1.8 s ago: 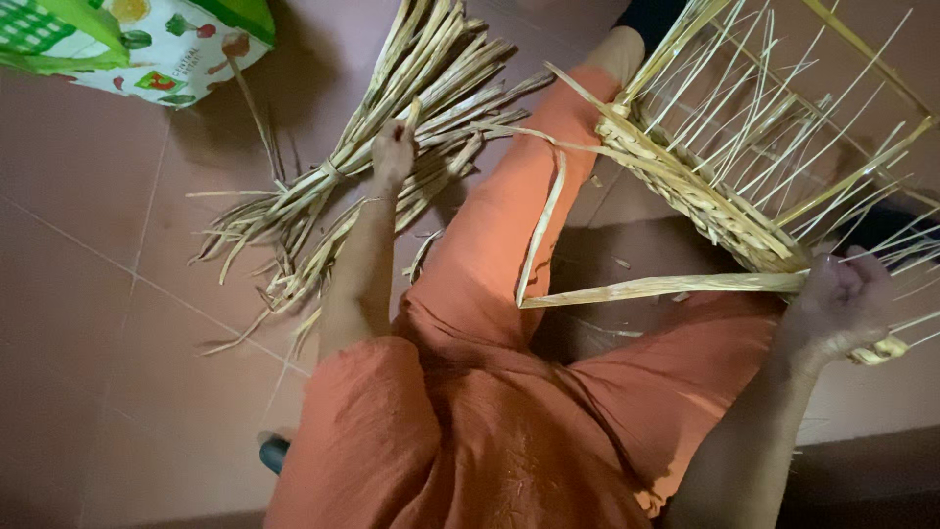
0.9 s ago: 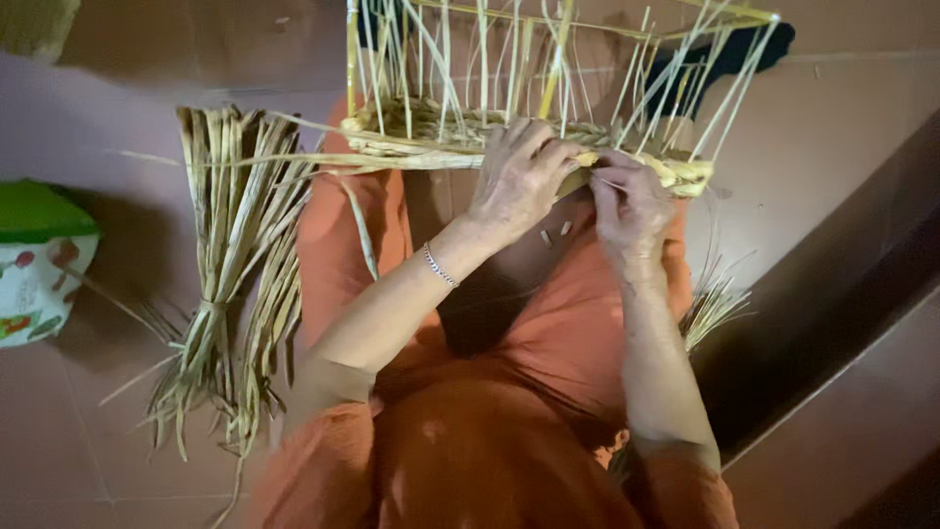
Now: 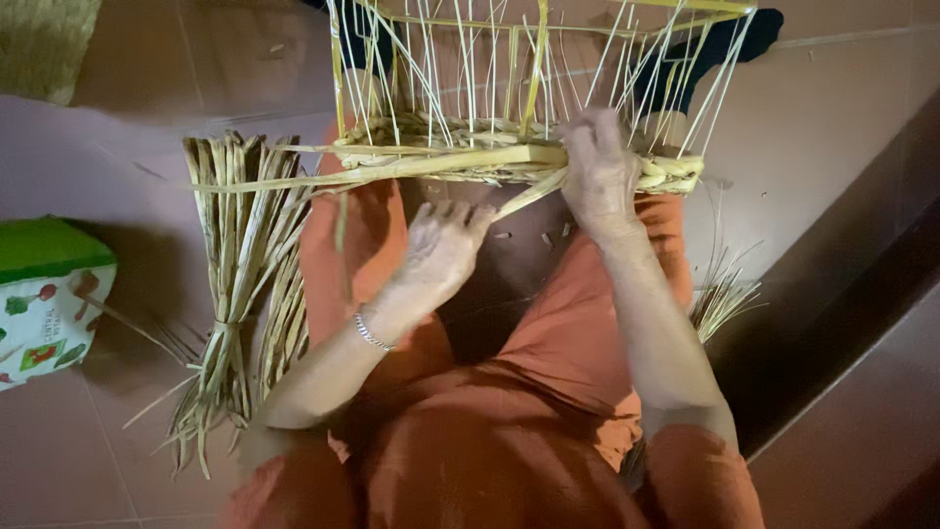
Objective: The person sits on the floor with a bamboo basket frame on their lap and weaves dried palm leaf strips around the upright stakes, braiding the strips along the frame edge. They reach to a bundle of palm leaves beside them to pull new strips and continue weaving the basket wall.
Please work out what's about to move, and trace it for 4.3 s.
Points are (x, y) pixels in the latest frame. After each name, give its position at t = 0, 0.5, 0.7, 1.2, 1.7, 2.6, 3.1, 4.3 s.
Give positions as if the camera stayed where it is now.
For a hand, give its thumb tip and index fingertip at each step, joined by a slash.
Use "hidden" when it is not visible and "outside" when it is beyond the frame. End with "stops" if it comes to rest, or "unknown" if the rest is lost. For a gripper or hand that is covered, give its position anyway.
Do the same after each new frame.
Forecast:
wide dried palm leaf strip: (492, 215) (453, 120) (466, 146) (431, 76) (403, 87) (412, 147) (415, 149) (386, 147)
long tapered dried palm leaf strip: (367, 173) (355, 173) (353, 178) (364, 201) (361, 193) (353, 195) (387, 234) (513, 40)
left hand: (470, 227)/(487, 202) (524, 185)/(542, 154) (520, 157)/(524, 150) (536, 140)/(536, 142) (477, 145)/(481, 107) (468, 189)/(472, 164) (477, 233)/(484, 214) (535, 134)/(520, 127)
right hand: (576, 128)/(568, 125) (564, 151)/(560, 137) (579, 151)/(577, 140) (571, 142)/(569, 135) (551, 157)/(553, 151) (556, 137)/(550, 131) (549, 137)/(537, 134) (560, 141)/(565, 126)

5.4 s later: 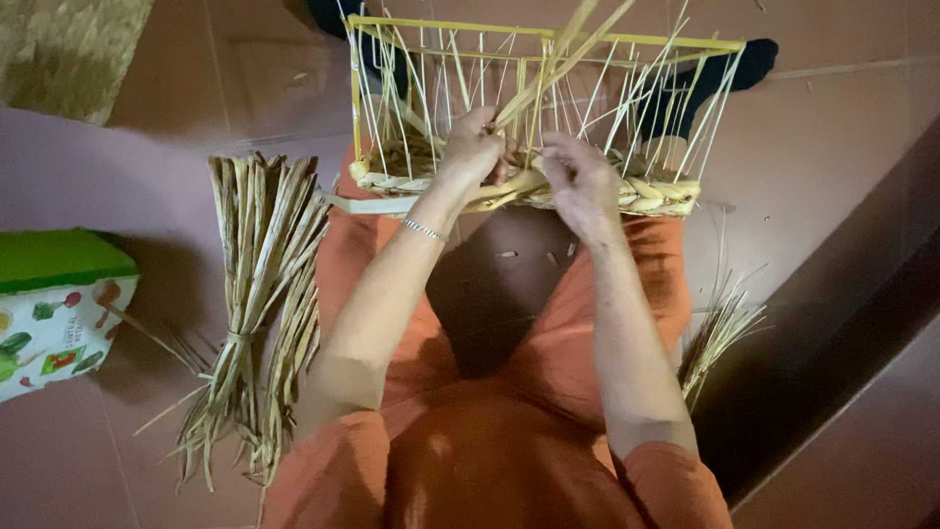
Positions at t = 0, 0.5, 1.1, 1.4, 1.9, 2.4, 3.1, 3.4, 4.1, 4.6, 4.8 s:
wide dried palm leaf strip: (389, 206) (391, 219) (380, 232) (382, 238) (414, 236) (405, 229) (445, 221) (324, 141) (473, 75) (406, 116) (363, 138)
long tapered dried palm leaf strip: (543, 81) (547, 79) (518, 110) (519, 119) (438, 126) (353, 183) (370, 187) (333, 192) (354, 209) (336, 233) (331, 231)
left hand: (505, 145)/(514, 126) (507, 138)/(504, 152) (453, 164)/(465, 175) (461, 198)/(464, 200) (415, 243)/(399, 185) (278, 178)/(296, 179) (437, 227)/(433, 224) (423, 141)/(426, 136) (489, 133)/(488, 115) (482, 220)/(482, 198) (449, 199)/(445, 139)
right hand: (542, 158)/(542, 138) (542, 168)/(542, 146) (688, 188)/(690, 176) (691, 189)/(693, 177) (695, 186)/(699, 173) (691, 189)/(721, 176) (522, 175)/(503, 154) (512, 184)/(502, 159) (514, 164)/(520, 150) (501, 167)/(490, 162) (494, 184)/(489, 174)

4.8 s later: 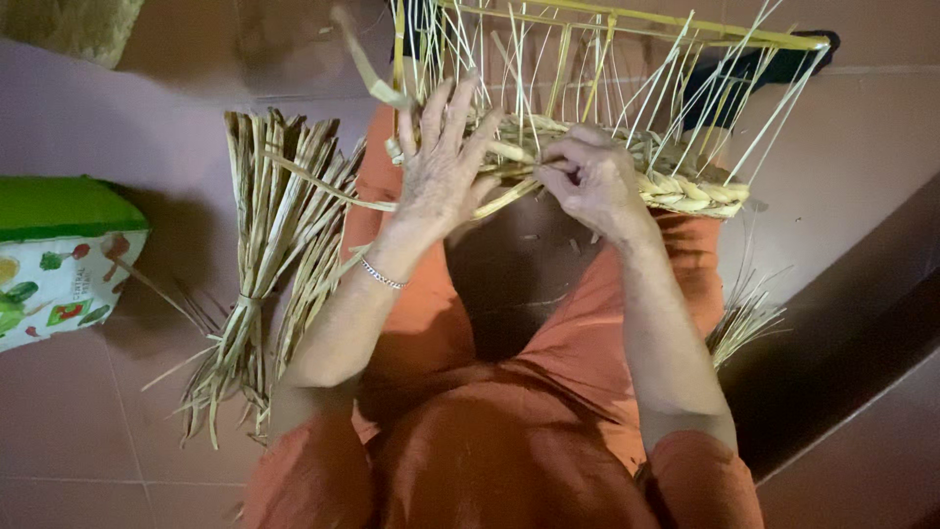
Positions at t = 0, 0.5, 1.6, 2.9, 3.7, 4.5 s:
woven basket frame with upright stakes: (587, 112) (590, 114) (585, 111) (582, 109) (587, 110) (599, 159)
wide dried palm leaf strip: (411, 110) (420, 181) (398, 151) (448, 229) (455, 222) (455, 222)
long tapered dried palm leaf strip: (374, 206) (380, 205) (385, 77) (374, 125) (399, 149) (439, 223)
left hand: (494, 181)/(499, 118) (484, 174)/(469, 173) (503, 191)/(514, 169) (471, 168)/(469, 145) (449, 150)/(396, 124) (454, 223)/(424, 216)
right hand: (545, 170)/(542, 159) (557, 134)/(562, 140) (542, 159)/(540, 143) (523, 171)/(524, 165) (735, 195)/(768, 184) (751, 220)/(798, 211)

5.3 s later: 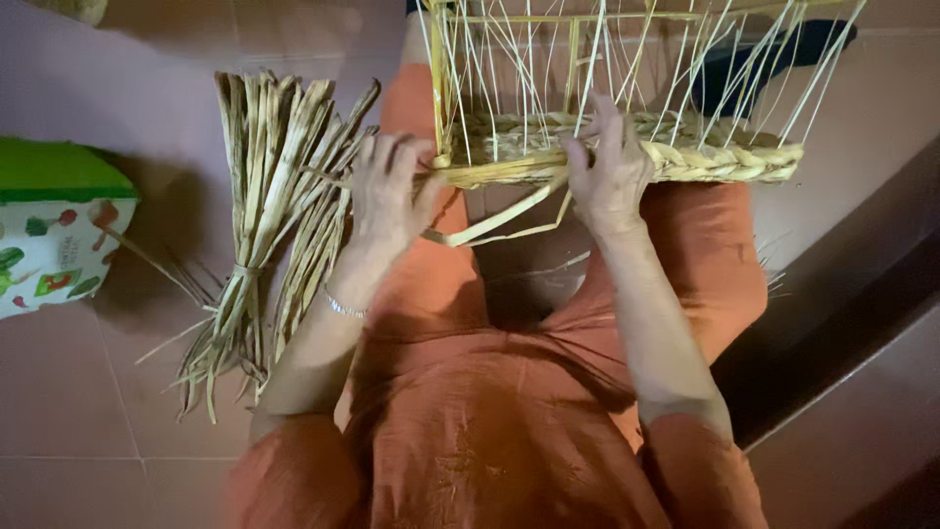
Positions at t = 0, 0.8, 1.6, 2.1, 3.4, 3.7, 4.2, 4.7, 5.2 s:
wide dried palm leaf strip: (492, 223) (377, 141) (498, 63) (459, 121) (450, 168) (437, 171) (420, 179) (490, 119) (479, 216)
long tapered dried palm leaf strip: (433, 175) (394, 197) (500, 206) (477, 183) (422, 206) (396, 90) (368, 96) (421, 116) (408, 180)
left hand: (450, 177)/(427, 146) (480, 149)/(483, 135) (497, 133)/(520, 147) (493, 175)/(486, 138) (455, 191)/(466, 173) (484, 141)/(499, 126) (521, 117)/(511, 117) (501, 185)/(495, 144) (464, 166)/(457, 164)
right hand: (570, 133)/(590, 104) (559, 169)/(549, 144) (566, 146)/(564, 136) (554, 158)/(552, 147) (546, 151)/(535, 134) (543, 153)/(540, 138) (550, 148)/(547, 138) (534, 154)/(530, 145) (535, 141)/(538, 139)

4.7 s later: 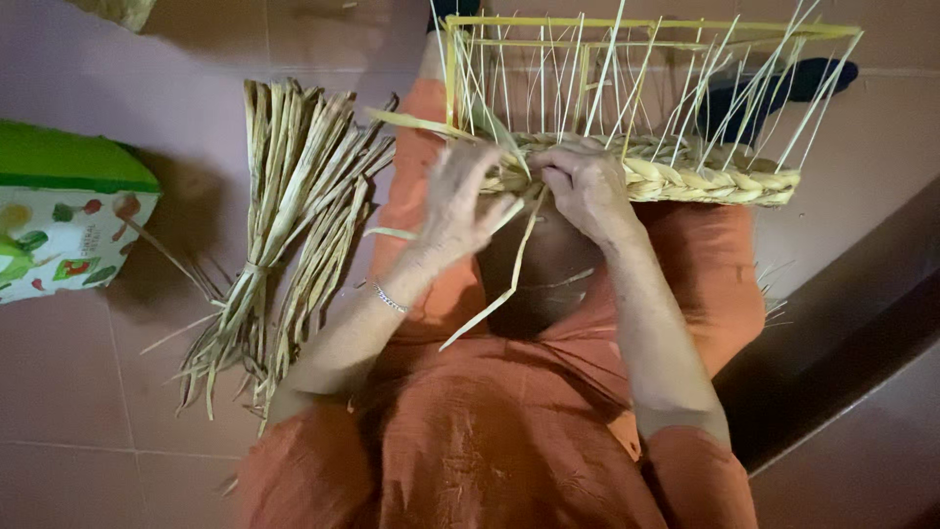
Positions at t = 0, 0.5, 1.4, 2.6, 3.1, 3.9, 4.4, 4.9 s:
wide dried palm leaf strip: (499, 135) (484, 228) (463, 220) (485, 64) (419, 114) (474, 74) (403, 145) (439, 182)
long tapered dried palm leaf strip: (433, 128) (417, 188) (401, 175) (401, 210) (391, 270) (383, 272) (438, 234) (442, 221)
left hand: (506, 197)/(502, 158) (472, 178)/(465, 176) (487, 227)/(474, 210) (495, 155)/(493, 150) (506, 199)/(511, 192) (504, 186)/(511, 173) (451, 184)/(442, 148) (453, 183)/(444, 185)
right hand: (539, 169)/(535, 161) (541, 158)/(544, 156) (526, 153)/(512, 149) (528, 163)/(533, 157) (521, 157)/(520, 146) (526, 157)/(530, 147) (509, 169)/(509, 162) (512, 151)/(520, 152)

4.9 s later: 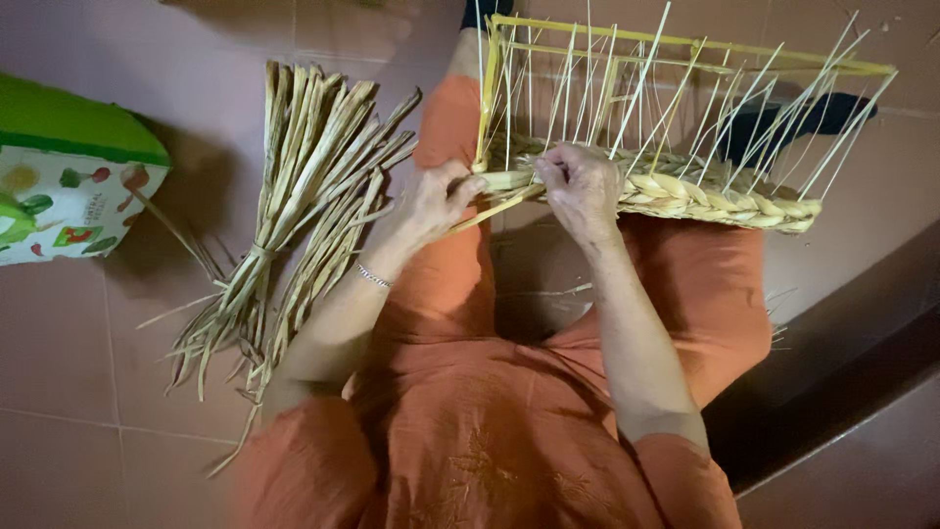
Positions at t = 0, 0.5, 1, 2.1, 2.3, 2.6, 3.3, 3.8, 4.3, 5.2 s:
wide dried palm leaf strip: (463, 184) (433, 173) (404, 174) (431, 187) (453, 185) (445, 181) (452, 235) (446, 244) hidden hidden
long tapered dried palm leaf strip: (463, 223) (463, 210) (448, 173) (391, 100) (390, 91) (404, 71) (412, 166) (397, 169) (438, 87) (407, 141)
left hand: (476, 186)/(466, 187) (480, 225)/(467, 203) (471, 171)/(462, 160) (490, 121)/(490, 126) (481, 122)/(481, 118) (494, 198)/(490, 185) (478, 167)/(463, 164) (472, 236)/(477, 158) (460, 161)/(460, 142) (430, 124)/(434, 133)
right hand: (539, 160)/(547, 161) (540, 155)/(548, 133) (527, 186)/(520, 170) (519, 191)/(527, 158) (524, 175)/(529, 158) (524, 165)/(524, 151) (518, 158)/(521, 160) (511, 149)/(515, 131) (498, 166)/(498, 144) (552, 188)/(553, 177)

